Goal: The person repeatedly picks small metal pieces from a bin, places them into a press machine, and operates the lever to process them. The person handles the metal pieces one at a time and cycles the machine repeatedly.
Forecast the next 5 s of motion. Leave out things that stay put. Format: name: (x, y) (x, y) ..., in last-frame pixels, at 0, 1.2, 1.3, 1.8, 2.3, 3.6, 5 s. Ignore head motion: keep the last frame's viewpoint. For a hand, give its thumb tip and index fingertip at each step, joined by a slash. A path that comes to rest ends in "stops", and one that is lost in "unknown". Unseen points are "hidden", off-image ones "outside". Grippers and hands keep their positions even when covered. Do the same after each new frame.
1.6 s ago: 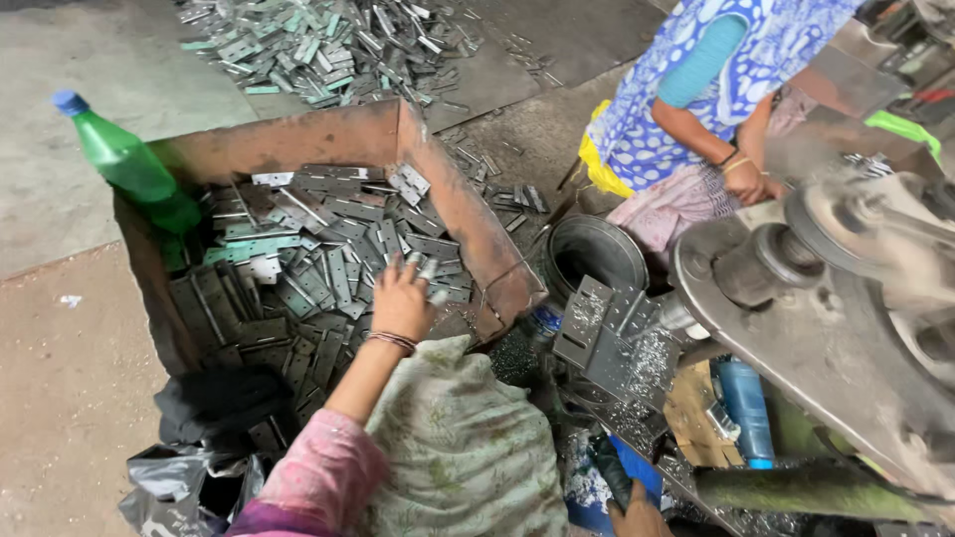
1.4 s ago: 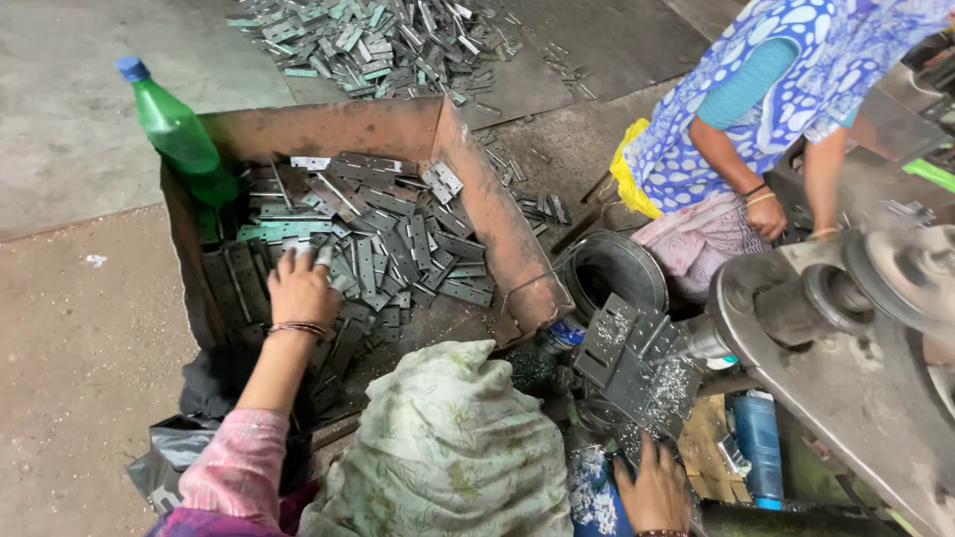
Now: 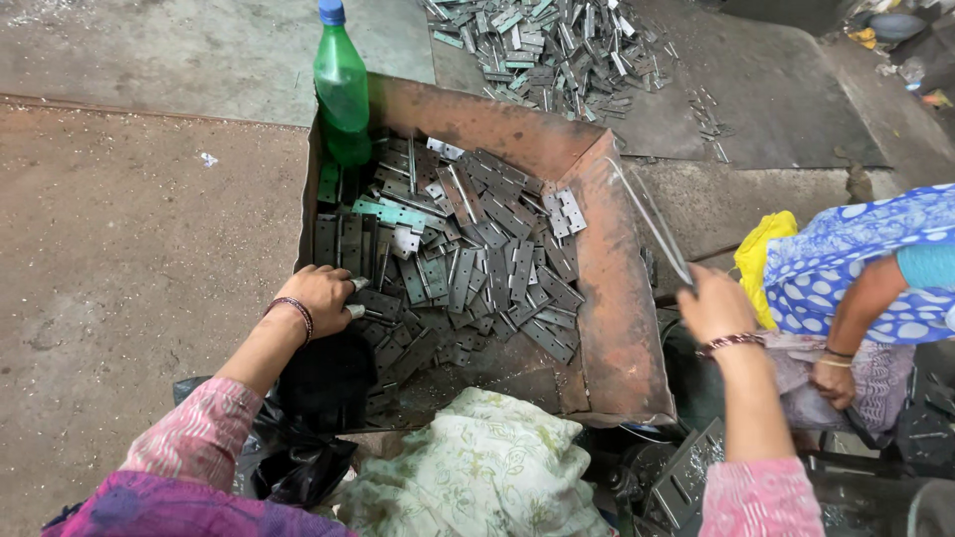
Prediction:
bent metal wire tongs: (652, 224) (520, 269) (524, 294) (569, 288) (544, 183) (577, 228) (585, 269)
right hand: (681, 288)/(688, 262) (540, 342)/(541, 312) (544, 368)/(545, 334) (583, 380)/(593, 336) (557, 232)/(562, 207) (595, 291)/(601, 256) (594, 330)/(604, 295)

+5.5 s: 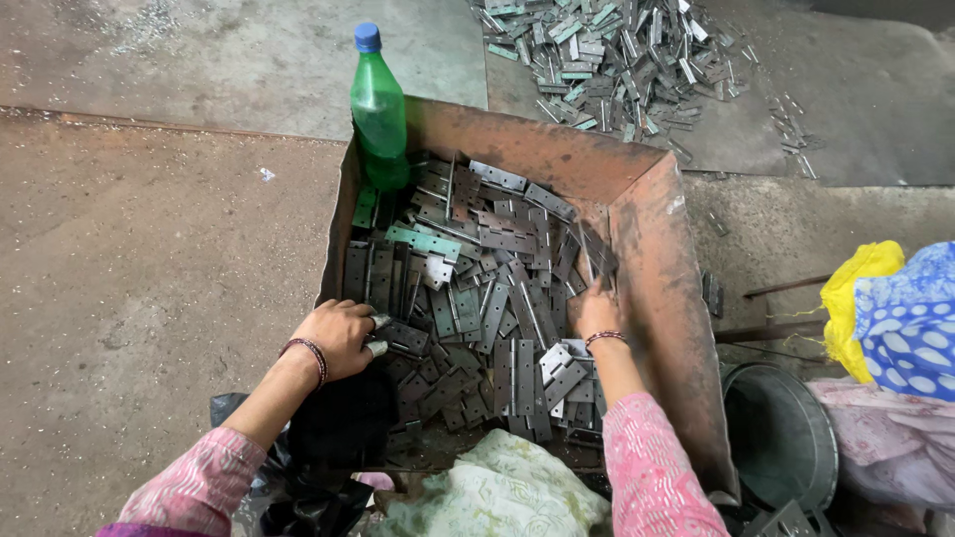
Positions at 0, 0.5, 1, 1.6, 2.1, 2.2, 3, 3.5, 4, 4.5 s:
bent metal wire tongs: (585, 254) (587, 372) (581, 229) (556, 268) (608, 357) (613, 363) (587, 277) (537, 223) (577, 330) (551, 399)
left hand: (374, 350)/(363, 334) (379, 347)/(370, 331) (380, 353)/(369, 334) (376, 349)/(371, 331) (382, 345)/(375, 327) (384, 343)/(375, 327) (383, 345)/(374, 327) (384, 348)/(369, 332) (384, 342)/(376, 323) (377, 330)/(367, 316)
right hand: (592, 302)/(603, 276) (598, 454)/(606, 407) (591, 297)/(598, 263) (561, 332)/(569, 302) (605, 422)/(613, 384) (606, 443)/(617, 398) (607, 364)/(615, 314) (556, 283)/(555, 255) (584, 389)/(586, 352) (575, 478)/(568, 425)

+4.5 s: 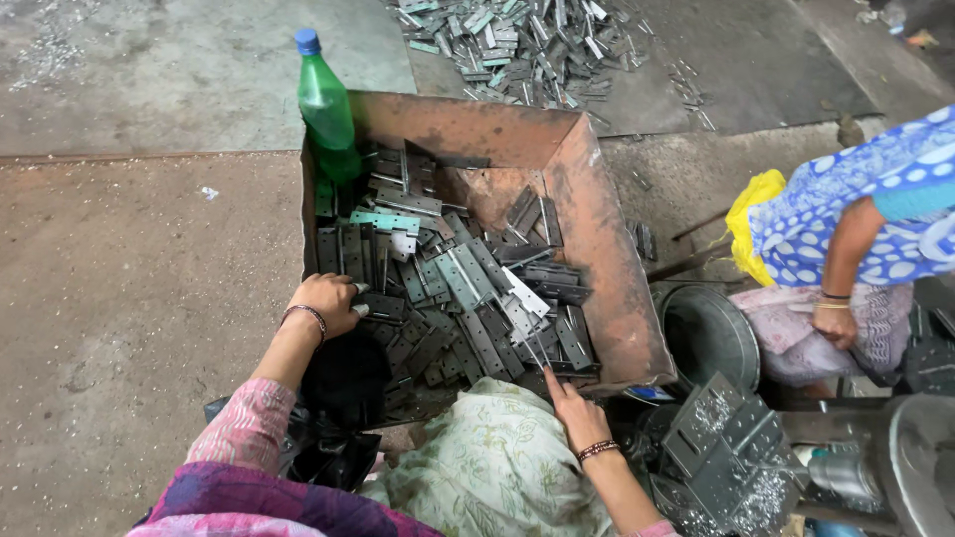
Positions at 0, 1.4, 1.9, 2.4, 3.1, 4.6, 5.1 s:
bent metal wire tongs: (531, 340) (653, 290) stops
steel hinge: hidden hidden hidden hidden (444, 310) (683, 460) (667, 427)
left hand: (363, 313)/(350, 303) (381, 284)/(370, 264) unknown
right hand: (566, 409)/(551, 365) (566, 473)/(575, 437) outside/(566, 527) outside outside outside outside

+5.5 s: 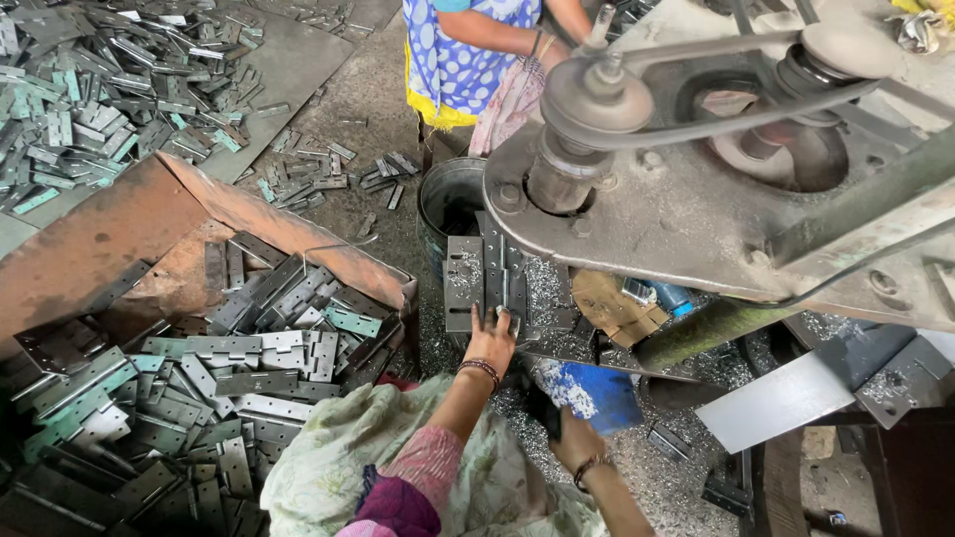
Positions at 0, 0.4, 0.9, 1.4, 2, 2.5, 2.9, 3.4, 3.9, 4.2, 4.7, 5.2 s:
black wrapped machine lever: (545, 412) (534, 424) (537, 404) (535, 413) (537, 413) (532, 431) (537, 427) (539, 425) (535, 400) (530, 394) (532, 403) (538, 392)
steel hinge: (504, 291) (504, 290) (501, 290) (496, 277) (499, 271) (498, 267) (497, 251) (503, 259) (505, 285) (508, 304) (500, 308) (509, 326)
left hand: (500, 343)/(503, 334) (504, 344)/(504, 328) (504, 343)/(496, 337) (497, 326)/(490, 315) (494, 317)/(492, 298) (497, 307)/(493, 289) (492, 289)/(490, 274) (492, 292)/(493, 274) (493, 327)/(488, 314) (494, 359)/(490, 346) (490, 356)/(488, 339) (496, 343)/(495, 332)
right hand: (549, 441)/(561, 418) (537, 446)/(553, 413) (546, 434)/(561, 416) (543, 443)/(557, 420) (543, 445)/(557, 421) (534, 451)/(550, 417) (540, 451)/(555, 418) (546, 452)/(557, 420) (550, 431)/(559, 407) (545, 424)/(553, 404) (545, 422)/(552, 406) (542, 413)/(557, 399)

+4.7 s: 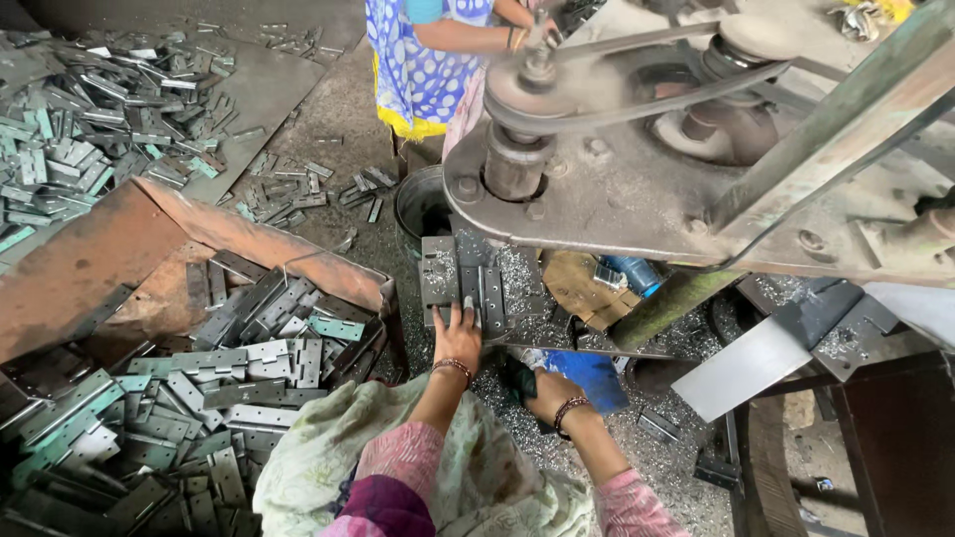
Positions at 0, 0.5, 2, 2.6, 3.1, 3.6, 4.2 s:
black wrapped machine lever: (518, 382) (523, 372) (530, 379) (521, 405) (524, 411) (522, 397) (525, 403)
steel hinge: (480, 295) (490, 310) (489, 287) (479, 282) (478, 267) (474, 272) (475, 261)
left hand: (474, 341)/(472, 326) (478, 327)/(476, 317) (486, 324)/(485, 314) (480, 325)/(478, 318) (483, 309)/(475, 299) (477, 325)/(474, 308) (472, 313)/(470, 297)
right hand: (531, 399)/(537, 383) (528, 391)/(542, 377) (544, 406)/(548, 368) (529, 431)/(540, 400) (530, 437)/(542, 400) (541, 432)/(547, 408) (538, 436)/(546, 406)

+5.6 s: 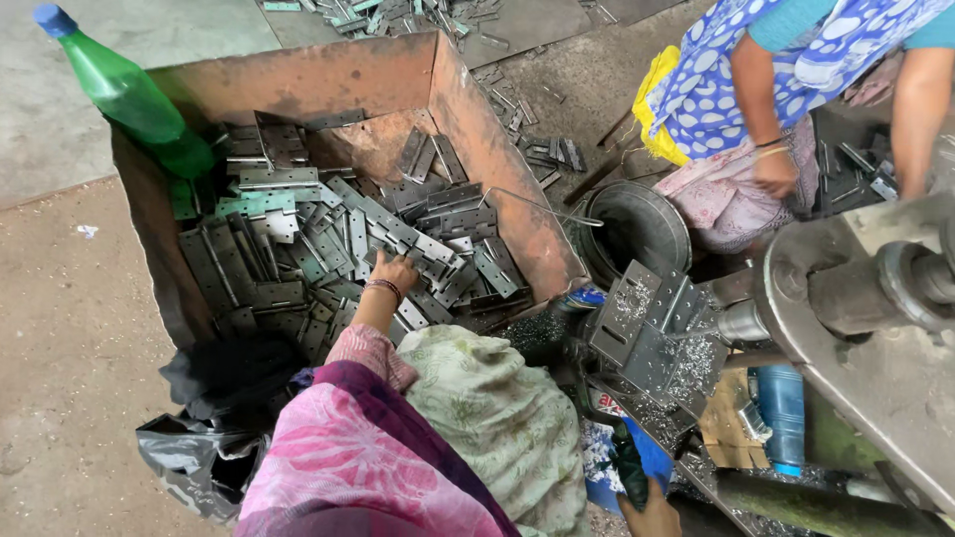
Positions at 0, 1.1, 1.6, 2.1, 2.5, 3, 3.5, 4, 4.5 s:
black wrapped machine lever: (630, 465) (606, 456) (614, 454) (615, 445) (590, 461) (600, 445) (591, 454) (580, 456) (578, 456)
steel hinge: (419, 261) (541, 270) (638, 354) (642, 351) (643, 344) (643, 339) (638, 344) (639, 342) (643, 315)
left hand: (405, 277)/(410, 275) (519, 276)/(524, 263) (620, 376)/(622, 349) (617, 383)/(619, 361) (621, 379)/(618, 360) (620, 377)/(613, 360) (623, 378)/(614, 358) (611, 381)/(613, 363) (621, 362)/(614, 345)
right hand: (614, 489)/(648, 461) (604, 489)/(623, 474) (607, 487)/(625, 471) (608, 479)/(630, 473) (585, 484)/(613, 467) (596, 483)/(616, 471) (591, 481)/(612, 473) (565, 476)/(595, 460) (578, 483)/(602, 468)

